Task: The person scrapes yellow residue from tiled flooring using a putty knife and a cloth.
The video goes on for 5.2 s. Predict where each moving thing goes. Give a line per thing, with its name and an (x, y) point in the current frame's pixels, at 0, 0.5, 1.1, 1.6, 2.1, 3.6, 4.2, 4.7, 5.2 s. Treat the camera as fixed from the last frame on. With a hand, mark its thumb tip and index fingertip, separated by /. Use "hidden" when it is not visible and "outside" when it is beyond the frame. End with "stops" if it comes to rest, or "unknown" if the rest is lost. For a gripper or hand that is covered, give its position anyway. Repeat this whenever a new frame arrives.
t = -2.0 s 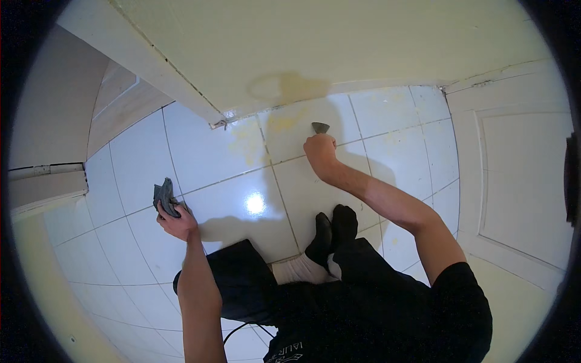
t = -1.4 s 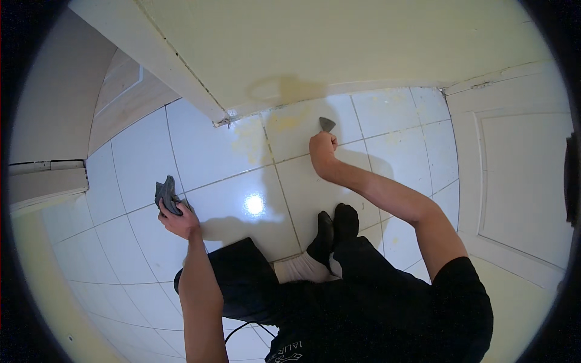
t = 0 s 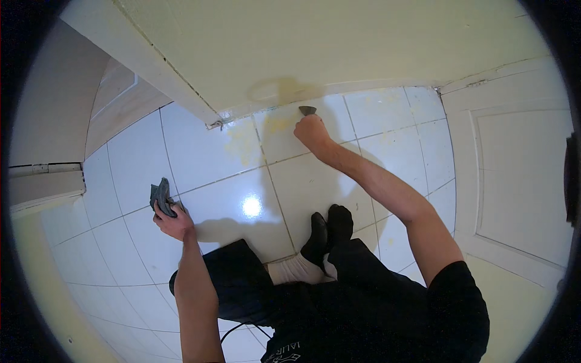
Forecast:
metal putty knife: (308, 112) (301, 117) (305, 121) (302, 122) (298, 114) (309, 108) (279, 114) (300, 116) (326, 107)
right hand: (312, 134)/(312, 134) (310, 135)/(310, 136) (312, 137)/(311, 138) (309, 138)/(308, 138) (305, 137)/(303, 136) (314, 129)/(313, 129) (303, 122)/(293, 113) (320, 126)/(319, 124) (334, 120)/(335, 120)

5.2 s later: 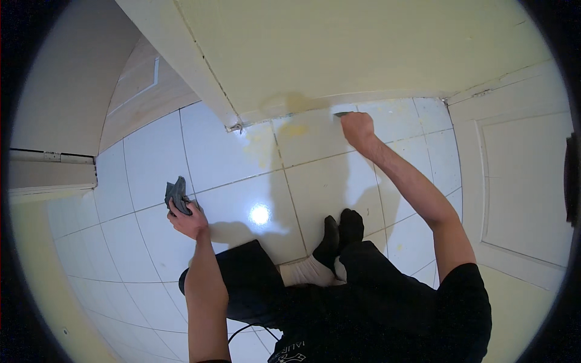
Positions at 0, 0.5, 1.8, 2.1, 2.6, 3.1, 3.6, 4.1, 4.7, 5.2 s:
metal putty knife: (343, 114) (362, 110) hidden (348, 113) (378, 116) (365, 117) (352, 118) (404, 149) (385, 168) (393, 175)
right hand: (351, 127)/(352, 128) (364, 123)/(365, 123) (383, 112)/(385, 110) (358, 118)/(357, 118) (387, 123)/(391, 124) (404, 117)/(407, 117) (363, 124)/(368, 123) (404, 161)/(404, 163) (384, 178)/(385, 185) (388, 183)/(386, 190)

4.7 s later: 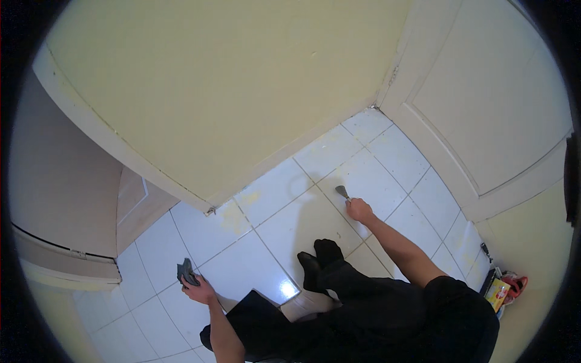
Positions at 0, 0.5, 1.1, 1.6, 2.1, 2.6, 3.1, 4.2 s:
metal putty knife: (344, 194) (355, 196) (350, 200) (352, 199) (348, 200) (336, 217) (341, 235) (352, 255)
right hand: (347, 202)/(353, 208) (354, 204)/(356, 211) (354, 212)/(358, 218) (355, 211)/(359, 218) (353, 212)/(357, 219) (336, 224)/(337, 225) (350, 246)/(351, 237) (359, 256)/(355, 247)

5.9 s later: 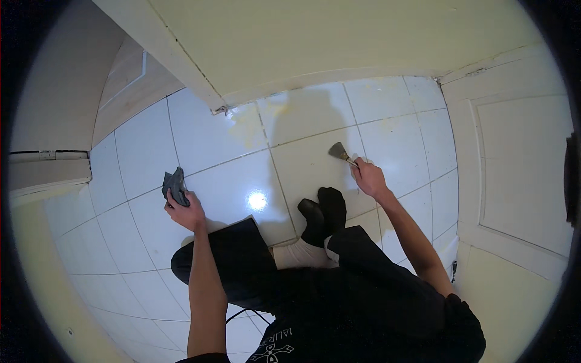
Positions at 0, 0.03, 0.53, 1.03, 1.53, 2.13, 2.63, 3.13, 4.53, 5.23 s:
metal putty knife: (343, 155) (343, 154) (337, 151) (311, 127) (312, 118) (324, 112) (331, 122) (297, 136) (297, 110) (301, 111)
right hand: (353, 167)/(358, 165) (353, 166)/(357, 164) (347, 162)/(351, 161) (325, 138)/(331, 138) (324, 127)/(329, 127) (337, 121)/(337, 116) (345, 125)/(347, 126) (302, 148)/(297, 139) (316, 125)/(312, 126) (316, 128)/(314, 126)

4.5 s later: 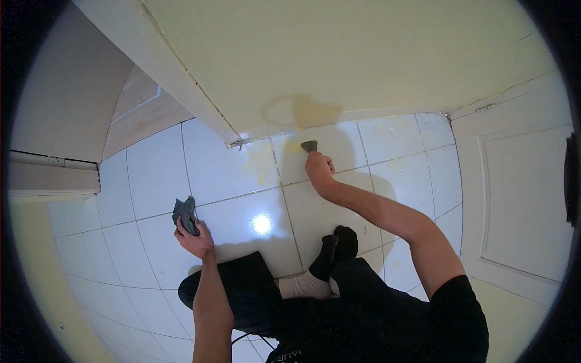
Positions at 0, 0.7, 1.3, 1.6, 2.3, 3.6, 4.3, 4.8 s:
metal putty knife: (310, 148) (315, 149) (307, 150) (310, 148) (300, 162) (308, 149) (301, 156) (314, 142)
right hand: (328, 164)/(324, 165) (328, 167)/(326, 164) (325, 169)/(321, 169) (318, 167)/(317, 172) (314, 176)/(315, 179) (316, 172)/(314, 166) (310, 170)/(308, 169) (318, 168)/(315, 167)

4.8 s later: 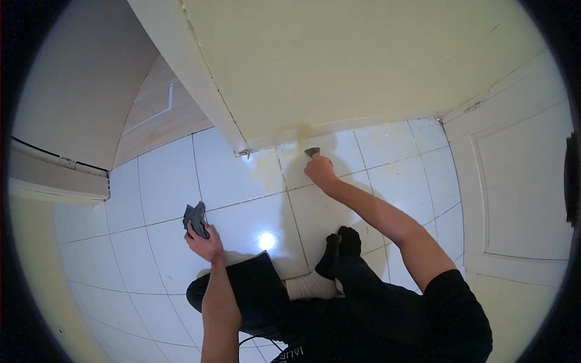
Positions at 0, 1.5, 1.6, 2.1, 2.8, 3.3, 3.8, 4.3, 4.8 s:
metal putty knife: (313, 152) (310, 171) (307, 169) (296, 173) (331, 176) (333, 176) (322, 171) (301, 151) (300, 172)
gray cloth: (196, 219) (193, 223) (191, 225) (194, 240) (189, 277) (234, 191) stops
left hand: (205, 228)/(188, 223) (201, 232)/(185, 226) (201, 233)/(185, 228) (191, 256)/(183, 240) (196, 290)/(187, 276) (238, 205)/(227, 193) (235, 203)/(227, 188) (238, 204)/(232, 188) (238, 204)/(232, 189)
right hand: (318, 176)/(316, 175) (322, 184)/(314, 174) (317, 182)/(313, 176) (302, 193)/(298, 175) (340, 184)/(341, 180) (338, 191)/(342, 182) (331, 189)/(332, 172) (303, 173)/(304, 164) (309, 190)/(307, 175)

